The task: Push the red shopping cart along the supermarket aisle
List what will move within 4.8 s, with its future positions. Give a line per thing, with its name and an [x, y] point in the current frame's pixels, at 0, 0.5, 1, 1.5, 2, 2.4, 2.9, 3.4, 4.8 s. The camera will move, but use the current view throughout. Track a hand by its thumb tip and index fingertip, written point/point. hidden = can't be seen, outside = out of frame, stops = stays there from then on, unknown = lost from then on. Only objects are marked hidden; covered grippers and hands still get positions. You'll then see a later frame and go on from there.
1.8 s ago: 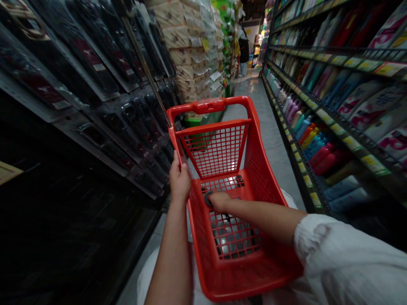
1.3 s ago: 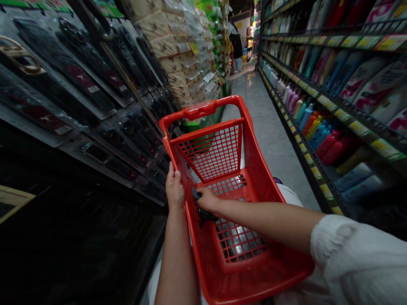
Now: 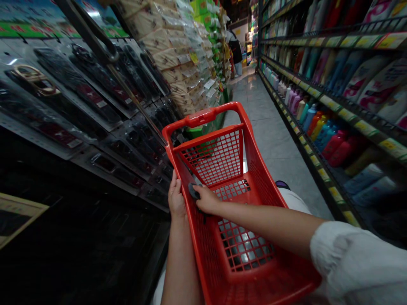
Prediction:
dark gray cleaning cloth: [195, 192] [191, 177] [193, 181] [197, 193] [202, 207] [207, 220] [205, 219] [203, 217] [208, 214]
right hand: [197, 202]/[186, 186] [193, 186]/[185, 172] [196, 187]/[186, 173] unknown

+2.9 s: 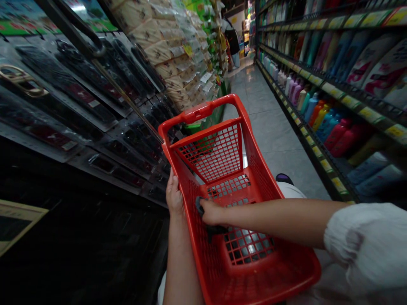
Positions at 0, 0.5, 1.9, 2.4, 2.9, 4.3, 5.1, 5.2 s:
dark gray cleaning cloth: [206, 215] [204, 214] [209, 210] [211, 216] [212, 223] [197, 219] [178, 174] [180, 180]
left hand: [176, 175]/[173, 166] [176, 175]/[172, 167] [176, 175]/[171, 167] [178, 176]/[171, 168] [178, 175]/[172, 167] [175, 179]/[172, 170] [163, 184]/[176, 172] [162, 185]/[175, 171]

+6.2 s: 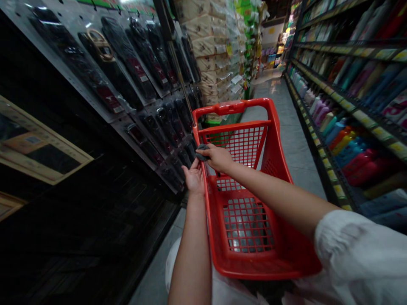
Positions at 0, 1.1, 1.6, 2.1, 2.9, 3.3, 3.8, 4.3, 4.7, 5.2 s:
red plastic shopping cart: [244, 186] [243, 182] [241, 179] [240, 178] [240, 178] [241, 179] [241, 178] [240, 179] [241, 178] [241, 181]
dark gray cleaning cloth: [203, 153] [237, 264] [215, 206] [227, 237] [214, 201] [222, 232] [227, 249] [224, 214] [222, 213] [247, 249]
left hand: [182, 163]/[200, 153] [207, 159]/[202, 150] stops
right hand: [203, 157]/[197, 150] [258, 270]/[239, 291] [217, 212]/[206, 194] [221, 236]/[215, 229] [215, 207]/[206, 187] [233, 246]/[210, 237] [238, 252]/[226, 259] [234, 222]/[231, 225] [230, 220]/[226, 222] [255, 253]/[248, 262]

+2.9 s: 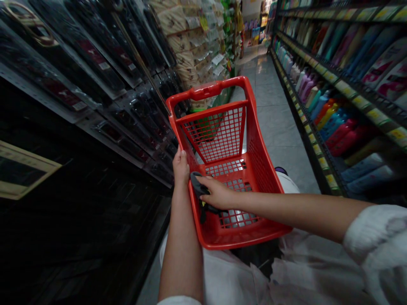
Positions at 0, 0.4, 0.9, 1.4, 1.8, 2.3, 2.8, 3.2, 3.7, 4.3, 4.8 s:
dark gray cleaning cloth: [201, 191] [210, 219] [217, 233] [215, 201] [213, 201] [237, 229] [229, 233] [225, 233] [216, 191] [232, 211] [241, 217]
left hand: [184, 148]/[184, 141] [185, 148]/[183, 142] [185, 149]/[182, 143] [185, 150]/[183, 143] [185, 150]/[184, 143] [187, 150]/[184, 143] [187, 150]/[184, 143] [189, 150]/[186, 142] [191, 152]/[187, 143] stops
right hand: [202, 197]/[192, 179] [222, 230]/[199, 226] [227, 235]/[217, 242] [225, 208]/[221, 211] [221, 206]/[217, 208] [245, 232]/[239, 241] [242, 232]/[225, 243] [240, 237]/[225, 244] [226, 201]/[219, 201] [244, 216]/[234, 218] unknown

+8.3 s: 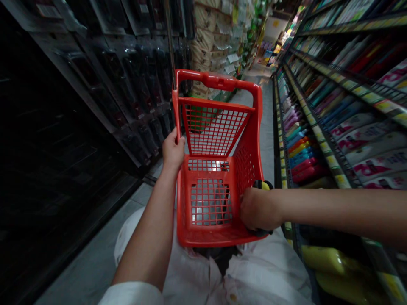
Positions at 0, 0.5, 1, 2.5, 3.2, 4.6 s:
red plastic shopping cart: [218, 163] [217, 164] [221, 167] [219, 164] [221, 168] [223, 169]
dark gray cleaning cloth: [260, 203] [240, 210] [259, 173] [252, 150] [247, 190] [255, 145]
left hand: [184, 139]/[184, 124] [186, 141]/[177, 122] [185, 148]/[183, 123] [191, 147]/[191, 131] [193, 147]/[196, 135] [194, 143]/[194, 135]
right hand: [260, 223]/[261, 232] [244, 222]/[239, 227] [257, 196]/[257, 197] [244, 166]/[245, 165] [246, 199]/[243, 200] [244, 156]/[244, 157]

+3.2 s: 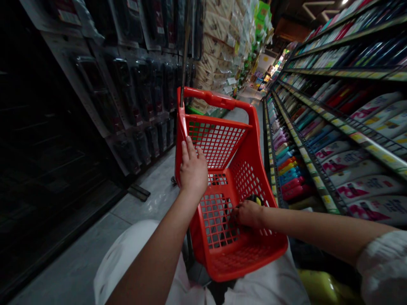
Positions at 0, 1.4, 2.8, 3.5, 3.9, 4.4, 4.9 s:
dark gray cleaning cloth: [245, 208] [254, 162] [246, 154] [235, 175] [236, 180] [237, 188] [234, 177]
right hand: [244, 218]/[240, 219] [243, 173]/[243, 174] [236, 164]/[236, 162] [224, 181]/[224, 178] unknown

